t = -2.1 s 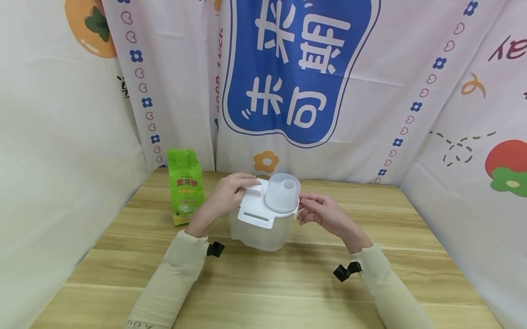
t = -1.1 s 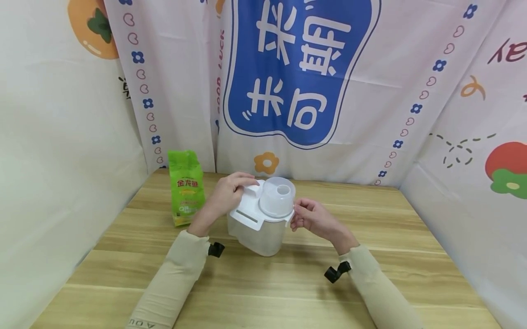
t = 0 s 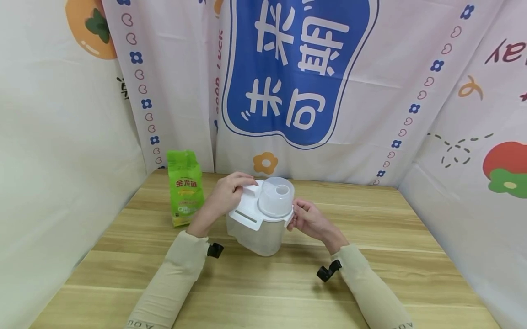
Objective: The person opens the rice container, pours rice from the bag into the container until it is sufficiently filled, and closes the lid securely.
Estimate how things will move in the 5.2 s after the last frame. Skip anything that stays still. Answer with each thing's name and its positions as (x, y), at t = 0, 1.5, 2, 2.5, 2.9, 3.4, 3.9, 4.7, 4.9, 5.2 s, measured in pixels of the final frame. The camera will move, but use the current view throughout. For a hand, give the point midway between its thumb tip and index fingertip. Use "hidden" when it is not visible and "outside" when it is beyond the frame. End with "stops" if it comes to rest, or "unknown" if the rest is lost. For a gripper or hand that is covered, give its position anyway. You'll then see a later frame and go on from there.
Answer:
translucent plastic rice container: (259, 233) (262, 233) (261, 233) (261, 234) (262, 234) (262, 234) (266, 234) (269, 234) (270, 234) (273, 231)
white lid with measuring cup: (263, 203) (272, 201) (271, 202) (270, 202) (270, 201) (269, 202) (272, 201) (276, 201) (277, 202) (282, 199)
left hand: (242, 185) (248, 188) (248, 188) (247, 189) (246, 187) (241, 188) (235, 196) (248, 210) stops
right hand: (285, 209) (294, 204) (300, 188) (281, 191) (277, 195) (278, 195) (285, 194) (290, 194) (291, 193) (296, 190)

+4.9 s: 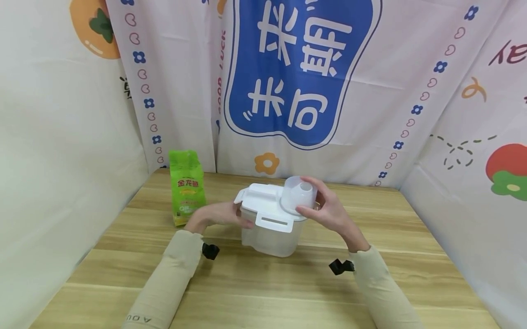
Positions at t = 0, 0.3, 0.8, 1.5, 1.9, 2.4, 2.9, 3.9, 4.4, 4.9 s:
translucent plastic rice container: (271, 234) (275, 231) (277, 227) stops
white lid with measuring cup: (278, 202) (284, 199) (296, 189) (314, 182) (326, 183) (335, 190) (342, 196) (352, 206) (354, 213) (353, 213)
right hand: (292, 194) (298, 190) (314, 182) (328, 175) (335, 176) (340, 182) (345, 186) (356, 199) (358, 206) (361, 200)

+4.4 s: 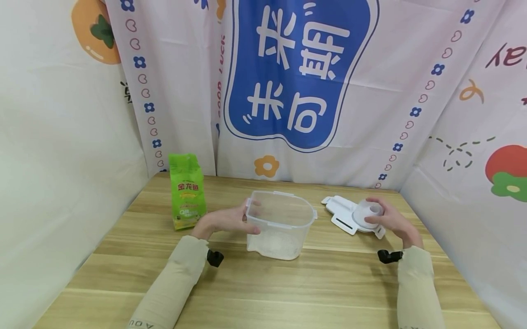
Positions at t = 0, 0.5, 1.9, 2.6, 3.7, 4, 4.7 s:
left hand: (253, 216) (253, 216) (253, 217) (253, 217) (235, 201) (218, 187) (159, 163)
right hand: (358, 208) (361, 202) (297, 217) (288, 217) stops

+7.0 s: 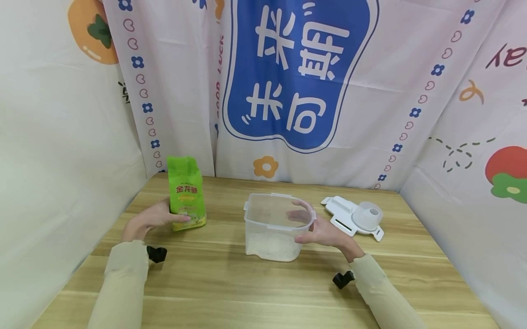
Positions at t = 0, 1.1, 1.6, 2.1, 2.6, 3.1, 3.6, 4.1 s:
green rice bag: (187, 193) hidden (188, 190) (193, 188) (194, 179) (205, 181) (219, 177) (241, 180)

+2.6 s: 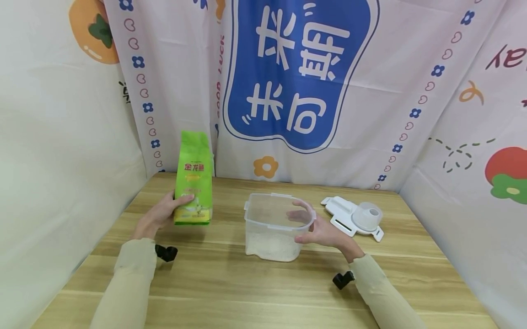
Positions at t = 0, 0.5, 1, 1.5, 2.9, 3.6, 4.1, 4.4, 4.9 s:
green rice bag: (194, 179) (205, 180) (219, 177) (240, 180) (260, 192) (264, 194) (267, 197) stops
left hand: (189, 196) (198, 194) (211, 194) (226, 192) (243, 196) (246, 196) (249, 200) stops

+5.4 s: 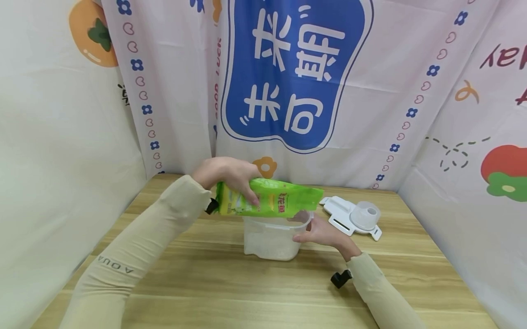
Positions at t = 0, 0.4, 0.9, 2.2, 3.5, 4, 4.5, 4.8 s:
left hand: (251, 201) (250, 201) (252, 200) (252, 193) (252, 197) (251, 194) (255, 191) (257, 189)

